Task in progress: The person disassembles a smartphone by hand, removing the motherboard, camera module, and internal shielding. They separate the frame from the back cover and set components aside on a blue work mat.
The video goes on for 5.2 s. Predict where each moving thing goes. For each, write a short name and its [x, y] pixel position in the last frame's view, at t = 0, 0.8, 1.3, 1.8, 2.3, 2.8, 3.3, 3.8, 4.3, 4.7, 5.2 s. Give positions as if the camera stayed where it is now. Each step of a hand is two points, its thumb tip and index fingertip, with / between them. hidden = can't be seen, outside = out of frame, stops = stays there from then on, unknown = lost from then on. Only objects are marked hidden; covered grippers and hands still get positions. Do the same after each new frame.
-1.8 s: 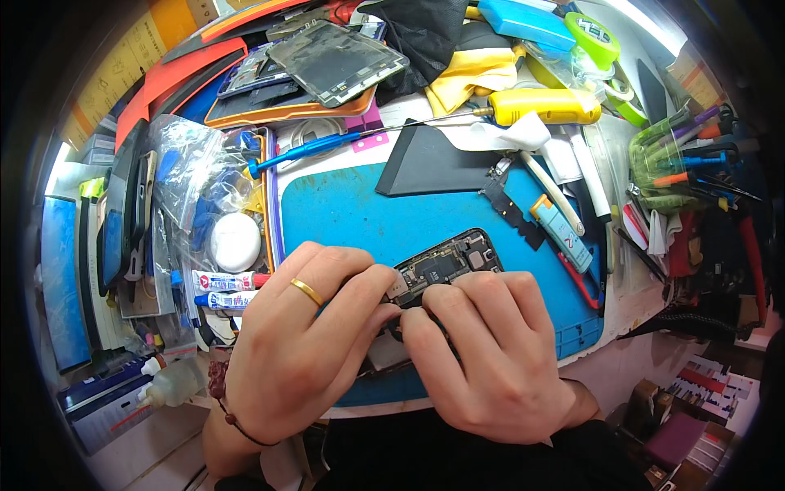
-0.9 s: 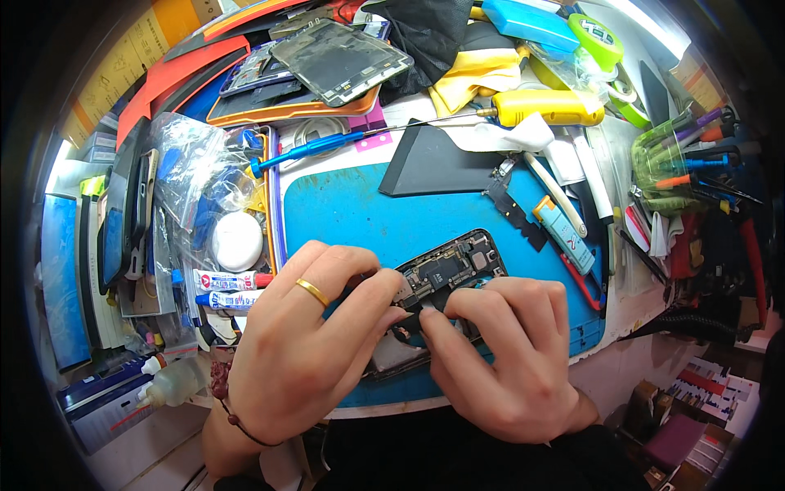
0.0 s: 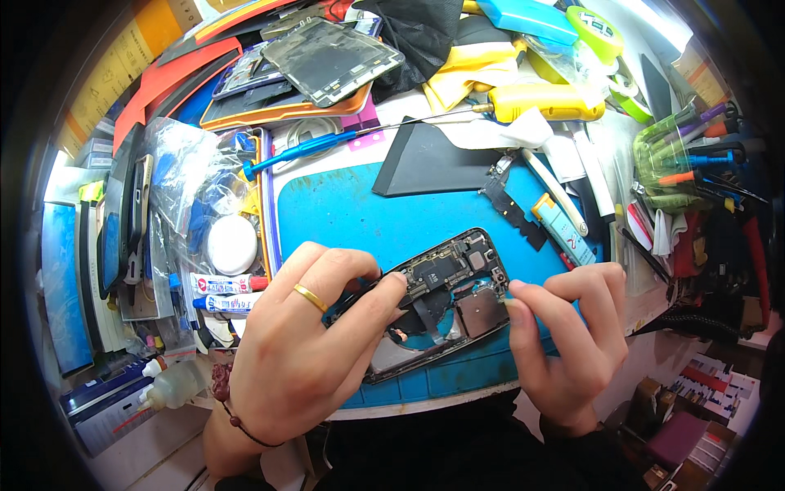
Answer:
left hand: [378, 317]/[395, 283] [375, 313]/[389, 282] [369, 308]/[393, 283] [372, 306]/[394, 281] [368, 312]/[408, 293] [378, 352]/[428, 334] [372, 318]/[391, 270] [372, 305]/[390, 256] [374, 314]/[395, 247] [368, 314]/[398, 255] [374, 318]/[402, 260]
right hand: [510, 306]/[518, 287] [513, 296]/[516, 274] [507, 329]/[494, 301] [516, 307]/[505, 294] [538, 298]/[525, 286] [518, 317]/[510, 304] [487, 355]/[467, 339] [482, 357]/[458, 338] stops

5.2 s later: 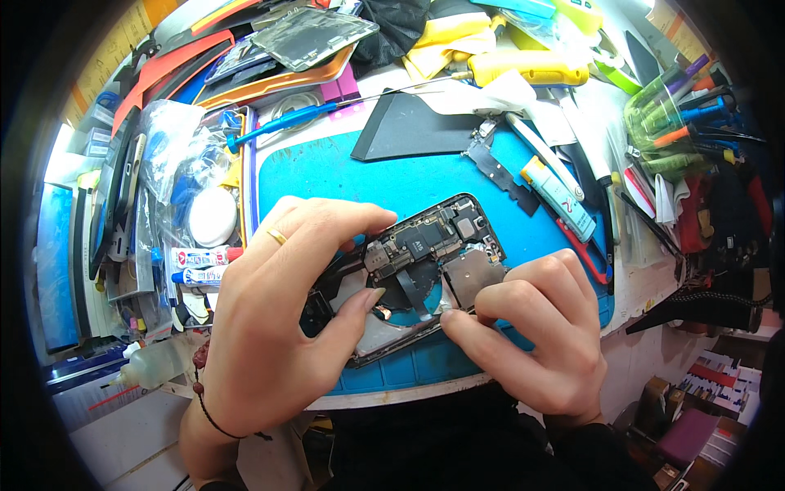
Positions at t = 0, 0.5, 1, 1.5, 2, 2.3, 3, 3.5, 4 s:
phone motherboard: [411, 243] [411, 243] [411, 243] [411, 243] [411, 243] [416, 238] [395, 247] hidden hidden
left hand: [356, 295]/[381, 226] [353, 298]/[382, 228] [356, 306]/[394, 261] [357, 295]/[388, 234] [360, 270]/[375, 223] [356, 266]/[376, 232] [344, 243]/[341, 232] [340, 248]/[334, 239] [340, 248]/[337, 238]
right hand: [475, 344]/[455, 315] [480, 338]/[460, 314] [476, 349]/[440, 319] [481, 345]/[444, 317] [495, 260]/[484, 237] [495, 212]/[497, 200] [432, 262]/[394, 237] [408, 271]/[393, 243] [418, 280]/[391, 258]

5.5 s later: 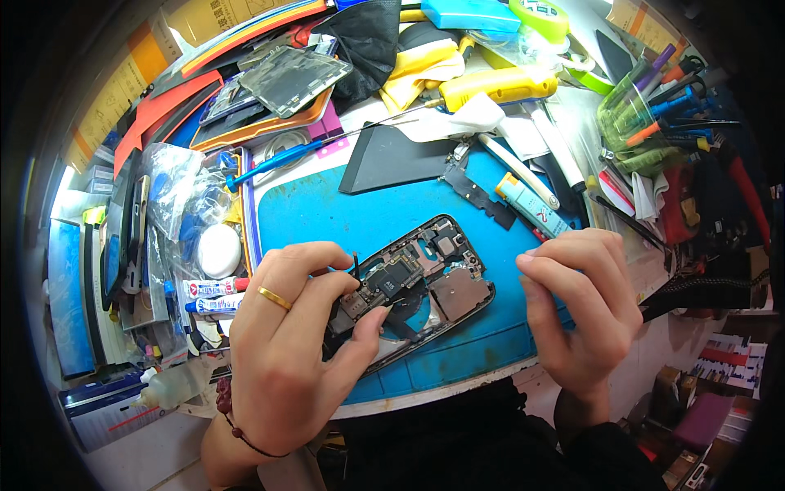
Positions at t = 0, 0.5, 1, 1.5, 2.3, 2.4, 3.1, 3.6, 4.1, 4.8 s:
phone motherboard: [383, 282] [384, 280] [385, 272] [384, 278] [404, 275] stops
left hand: [365, 317]/[347, 292] [367, 316]/[346, 287] [368, 306]/[350, 276] [368, 313]/[347, 285] [376, 312]/[365, 278] [377, 313]/[366, 279] [347, 304]/[340, 265] [341, 306]/[339, 275] [345, 303]/[344, 278] [372, 316]/[366, 269]
right hand: [525, 275]/[528, 260] [525, 276]/[528, 263] [526, 276]/[526, 266] [521, 278]/[521, 267] [521, 278]/[520, 268] [521, 278]/[521, 268] [515, 288]/[515, 277] [500, 325]/[494, 314] [502, 305]/[495, 291] [508, 289]/[502, 280]

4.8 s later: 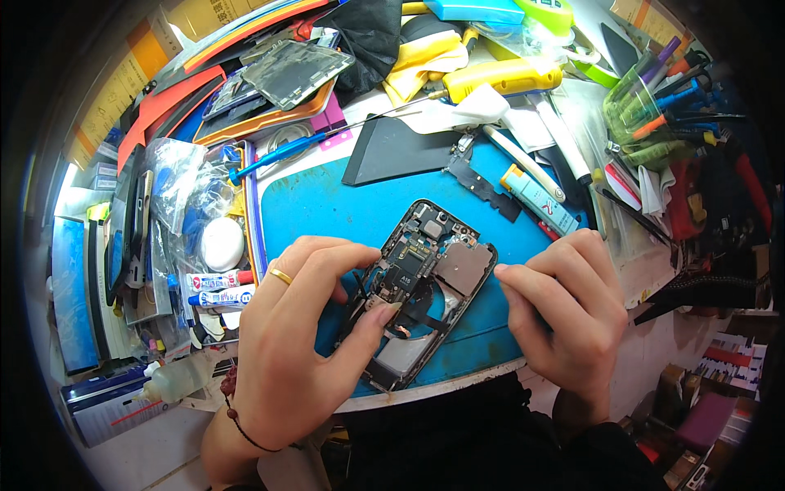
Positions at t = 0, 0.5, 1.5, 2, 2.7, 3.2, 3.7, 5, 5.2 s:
left hand: [376, 310]/[369, 262] [358, 293]/[359, 261] [298, 379]/[311, 389] [335, 416]/[328, 413] [417, 355]/[344, 290] [399, 318]/[363, 294] [388, 308]/[359, 299] [400, 321]/[367, 307] [396, 311]/[372, 301]
right hand: [513, 283]/[508, 273] [515, 281]/[513, 269] [534, 291]/[545, 296] [549, 340]/[553, 335] [511, 276]/[496, 262] [486, 292]/[475, 287] [423, 274]/[409, 264] [386, 415]/[415, 405] [386, 364]/[442, 355]

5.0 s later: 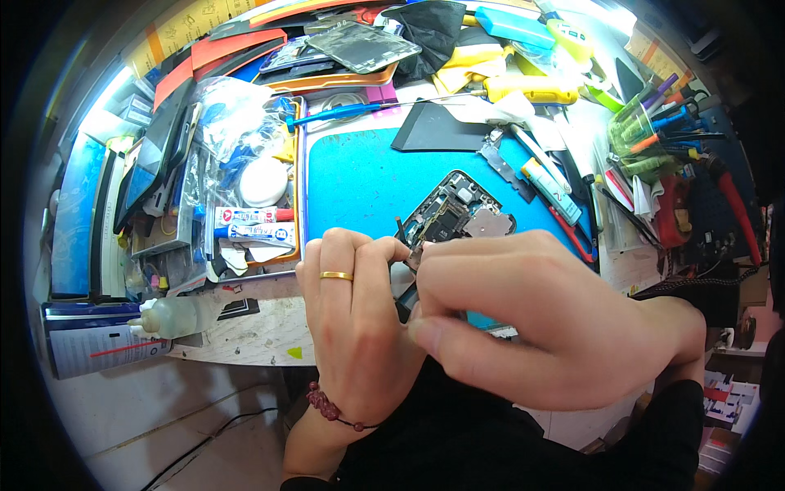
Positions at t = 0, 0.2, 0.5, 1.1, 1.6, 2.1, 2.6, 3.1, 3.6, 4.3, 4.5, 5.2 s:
phone motherboard: [437, 228] [430, 228] [431, 233] [424, 242] [425, 239] [426, 237] [427, 235] [432, 237] [438, 186] [490, 157] [486, 153] [362, 174]
left hand: [419, 282]/[397, 259] [416, 274]/[401, 256] [415, 269]/[394, 260] [416, 274]/[394, 261] [415, 273]/[393, 262] [415, 275]/[391, 255] [416, 276]/[394, 261] [413, 272]/[397, 259] [423, 286]/[384, 246] [440, 309]/[387, 229] [431, 308]/[390, 232] [446, 308]/[400, 239]
right hand: [425, 342]/[450, 335] [429, 291]/[474, 293] [435, 209]/[461, 239] [440, 245]/[444, 234] [446, 251]/[447, 238] [464, 261]/[459, 250] [470, 236]/[452, 222] [467, 227]/[447, 217] [463, 183]/[463, 166] [515, 158]/[513, 149] [512, 155]/[508, 143] [455, 153]/[446, 140]

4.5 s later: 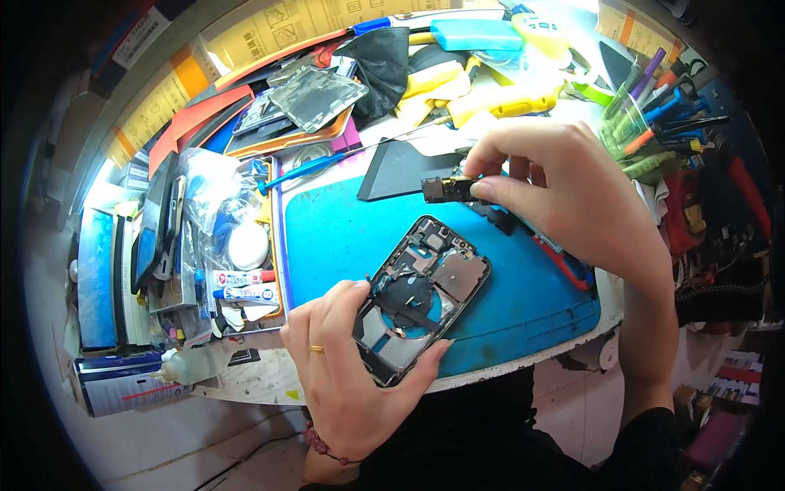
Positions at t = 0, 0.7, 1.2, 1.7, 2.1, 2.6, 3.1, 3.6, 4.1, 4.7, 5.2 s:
opened smartphone chassis: [415, 301] [421, 305] [419, 313] [406, 307] [387, 290] [366, 278] [366, 282] [372, 296] stops
phone motherboard: [453, 189] [332, 230] stops
left hand: [423, 346]/[363, 284] [436, 345]/[374, 290] [437, 352]/[370, 303] [432, 356]/[344, 307] [338, 335]/[316, 318] [317, 328]/[285, 293] [319, 343]/[295, 297] [318, 360]/[298, 330] [311, 371]/[298, 342] [400, 356]/[356, 319] [391, 358]/[333, 296]
right hand: [485, 183]/[481, 170] [420, 195]/[412, 180] [515, 243]/[499, 238] [487, 243]/[481, 232] [467, 228]/[455, 210] [502, 244]/[477, 230] [481, 233]/[461, 211] [430, 226]/[432, 208] [472, 244]/[457, 243] [424, 315]/[397, 304] [459, 298]/[424, 302]

